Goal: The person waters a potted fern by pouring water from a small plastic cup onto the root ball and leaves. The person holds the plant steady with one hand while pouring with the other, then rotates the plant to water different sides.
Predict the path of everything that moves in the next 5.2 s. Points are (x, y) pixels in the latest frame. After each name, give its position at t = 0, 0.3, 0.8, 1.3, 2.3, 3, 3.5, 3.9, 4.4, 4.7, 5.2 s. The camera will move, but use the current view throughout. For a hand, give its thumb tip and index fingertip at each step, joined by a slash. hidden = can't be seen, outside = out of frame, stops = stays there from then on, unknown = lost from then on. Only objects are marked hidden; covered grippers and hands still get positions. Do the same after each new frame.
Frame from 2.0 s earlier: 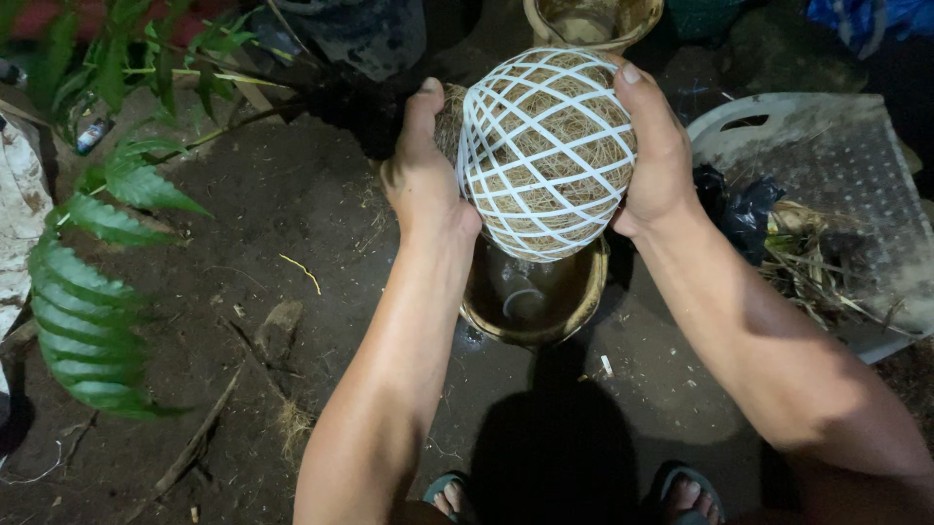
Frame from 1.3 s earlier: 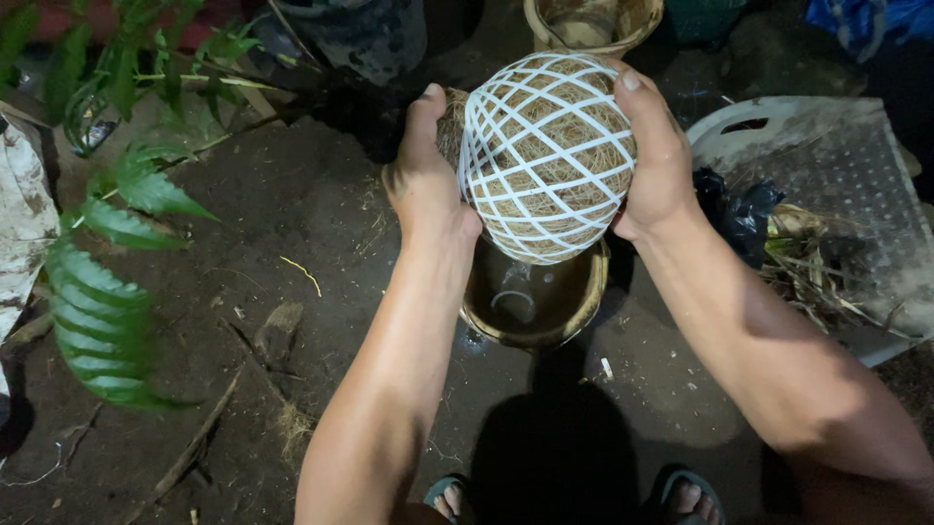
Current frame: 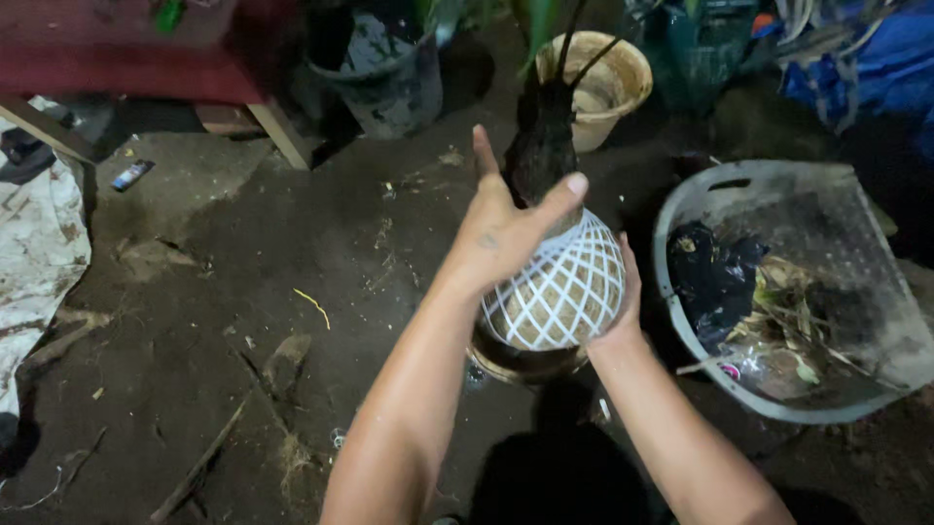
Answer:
fern with white-netted root ball: (555, 277) (549, 251) (537, 267) (529, 264) (538, 262) (565, 284) (554, 266) (557, 280) (542, 268) (534, 255) (568, 258)
left hand: (571, 189)/(473, 134) (459, 198)/(453, 195) (439, 248)/(490, 242) (432, 254)/(496, 240) (464, 251)/(504, 240) (473, 254)/(510, 259) (483, 256)/(519, 243) (473, 249)/(524, 244) (465, 268)/(509, 250) (456, 266)/(497, 244) (457, 261)/(513, 251)
right hand: (623, 234)/(569, 224) (626, 244)/(575, 223) (628, 222)/(552, 229) (641, 223)/(591, 227) (644, 216)/(598, 228) (643, 242)/(580, 240) (635, 229)/(581, 237) (619, 234)/(575, 234) (632, 218)/(583, 231) (620, 241)/(573, 235) (638, 229)/(590, 227)

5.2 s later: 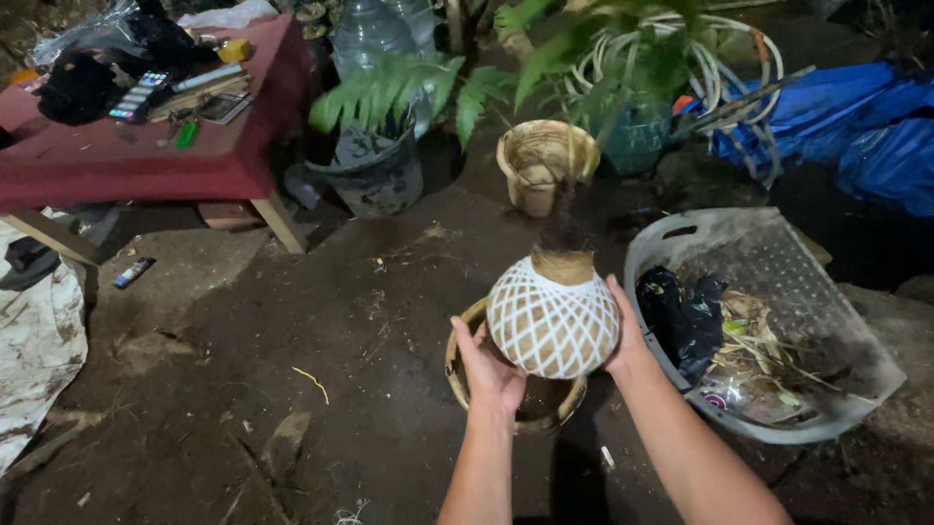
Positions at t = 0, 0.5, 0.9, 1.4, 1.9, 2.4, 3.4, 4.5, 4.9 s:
fern with white-netted root ball: (553, 309) (552, 328) (544, 317) (544, 318) (551, 345) (534, 340) (500, 327) (523, 368) (529, 367)
left hand: (455, 321)/(504, 308) (479, 318)/(520, 308) (476, 323)/(514, 304) (476, 318)/(511, 307) (537, 317)/(512, 285) (512, 278)/(489, 262) (462, 266)/(432, 263) (521, 308)/(493, 282) (519, 311)/(492, 287)
right hand: (610, 278)/(569, 281) (598, 281)/(562, 290) (607, 278)/(562, 285) (602, 279)/(561, 283) (594, 290)/(552, 303) (575, 272)/(535, 301) (515, 379)/(504, 363) (551, 298)/(570, 247) (541, 291)/(572, 233)

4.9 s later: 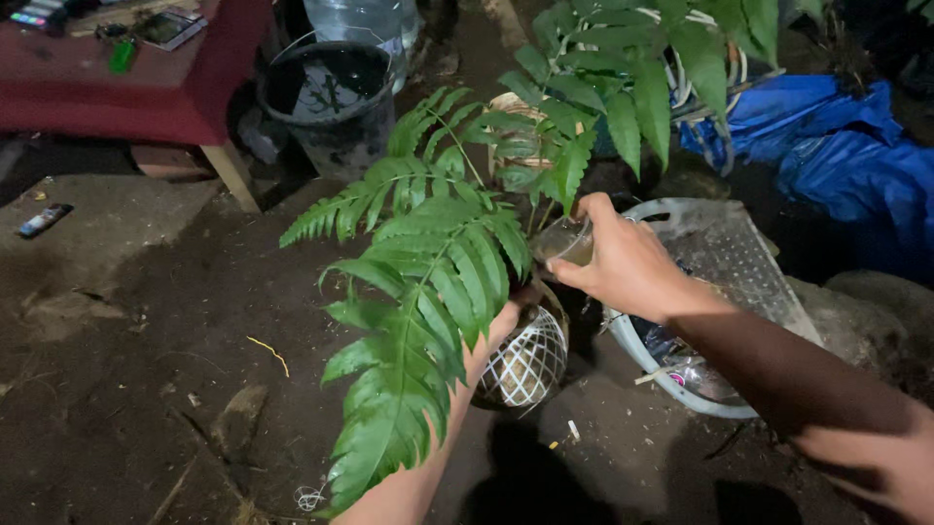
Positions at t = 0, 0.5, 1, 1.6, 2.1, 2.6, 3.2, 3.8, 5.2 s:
fern with white-netted root ball: (520, 344) (522, 344) (524, 348) (522, 353) (515, 317) (517, 316) (500, 313) (509, 325) hidden
small clear plastic cup: (566, 248) (563, 256) (553, 246) (550, 260) (569, 302) (544, 344) (519, 386) (586, 321) (587, 281)
left hand: (515, 287)/(484, 261) (523, 275)/(492, 254) (527, 266)/(497, 251) (522, 271)/(494, 261) (515, 252)/(479, 251) (513, 253)/(457, 247) (498, 257)/(444, 258) (516, 282)/(472, 268) unknown
right hand: (551, 267)/(585, 210) (557, 281)/(575, 233) (548, 269)/(570, 222) (550, 278)/(563, 236) (560, 296)/(579, 288) (496, 366)/(493, 353) (516, 374)/(511, 363) (580, 348)/(600, 346) (584, 311)/(606, 281)

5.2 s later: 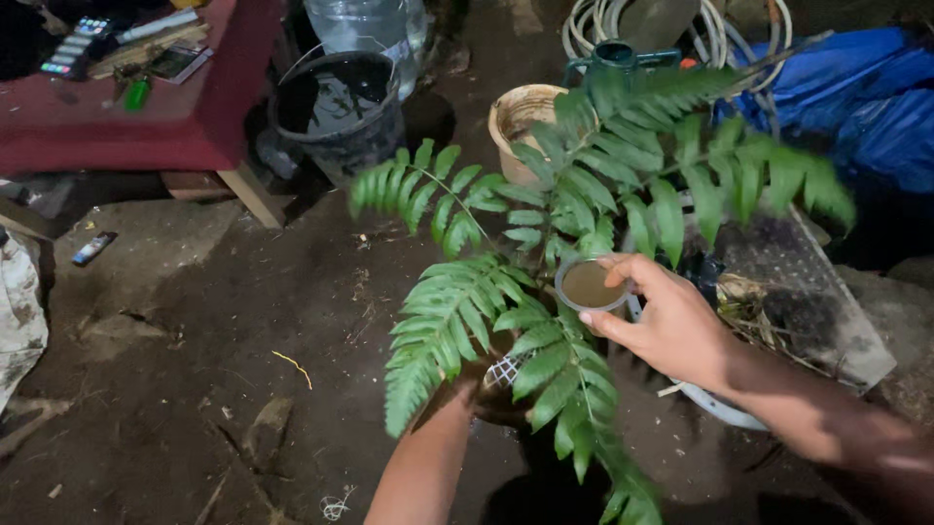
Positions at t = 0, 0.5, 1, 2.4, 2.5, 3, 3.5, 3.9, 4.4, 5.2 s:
fern with white-netted root ball: hidden hidden (503, 343) (506, 341) (502, 340) (530, 317) (534, 329) (524, 339) (524, 339) (535, 331)
small clear plastic cup: (593, 286) (578, 252) (549, 230) (545, 230) (566, 230) (572, 245) (551, 239) (538, 240) (553, 226) (543, 254)
right hand: (589, 319)/(614, 285) (577, 282)/(598, 241) (549, 263)/(565, 218) (540, 266)/(559, 218) (566, 267)/(580, 217) (583, 282)/(584, 233) (561, 283)/(555, 221) (548, 287)/(539, 222) (558, 282)/(551, 203) (562, 297)/(550, 240)

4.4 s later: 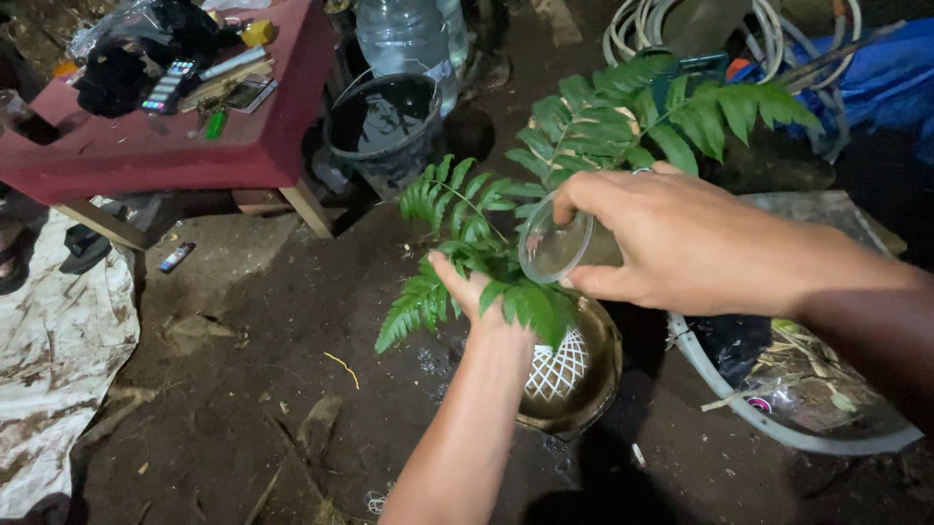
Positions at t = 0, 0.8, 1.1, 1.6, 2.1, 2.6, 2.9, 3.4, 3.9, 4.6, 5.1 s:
fern with white-netted root ball: (549, 350) (557, 342) (549, 349) (547, 344) (511, 332) (519, 340) (526, 339) (529, 333) (530, 336) (519, 343) (522, 341)
small clear plastic cup: (558, 241) (554, 266) (559, 260) (585, 245) (552, 235) (485, 145) (463, 116) (462, 86) (467, 77) (516, 185) (582, 254)
left hand: (432, 255)/(488, 232) (440, 278)/(510, 256) (457, 322)/(523, 312) (427, 252)/(465, 232) (370, 187)/(420, 159) (425, 168)/(433, 158) (451, 153)/(460, 146) (473, 142)/(482, 147) (476, 146)/(484, 146) (461, 146)/(469, 153) (365, 215)/(365, 200)
right hand: (563, 294)/(556, 218) (572, 308)/(561, 253) (574, 292)/(569, 236) (581, 274)/(595, 233) (546, 265)/(558, 215) (485, 173)/(495, 114) (470, 143)/(468, 67) (470, 114)/(460, 31) (477, 107)/(469, 18) (527, 215)/(522, 150) (581, 281)/(595, 229)

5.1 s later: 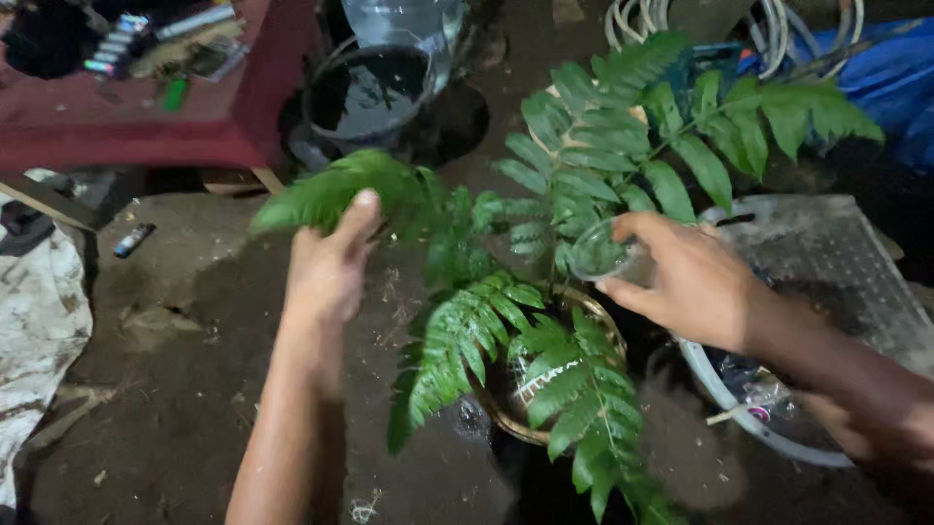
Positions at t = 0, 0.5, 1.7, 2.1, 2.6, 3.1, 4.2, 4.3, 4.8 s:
fern with white-netted root ball: (546, 356) (542, 357) (542, 345) (556, 349) (554, 339) (547, 340) (551, 330) (553, 327) (560, 334)
small clear plastic cup: (607, 254) (630, 342) (546, 395) (591, 309) (608, 341) hidden hidden hidden (755, 319)
left hand: (363, 199)/(362, 180) (460, 338)/(452, 319) (539, 323)/(518, 289) (529, 345)/(515, 313) (536, 339)/(525, 309) (564, 343)/(557, 313) (573, 332)/(574, 309) (572, 332)/(573, 309) (493, 339)/(500, 323)
right hand: (606, 285)/(622, 226) (629, 367)/(634, 345) (552, 411)/(553, 393) (606, 319)/(615, 310) (623, 376)/(621, 331) (587, 409)/(583, 379) (564, 408)/(562, 387) (580, 408)/(580, 386) (746, 323)/(776, 303)

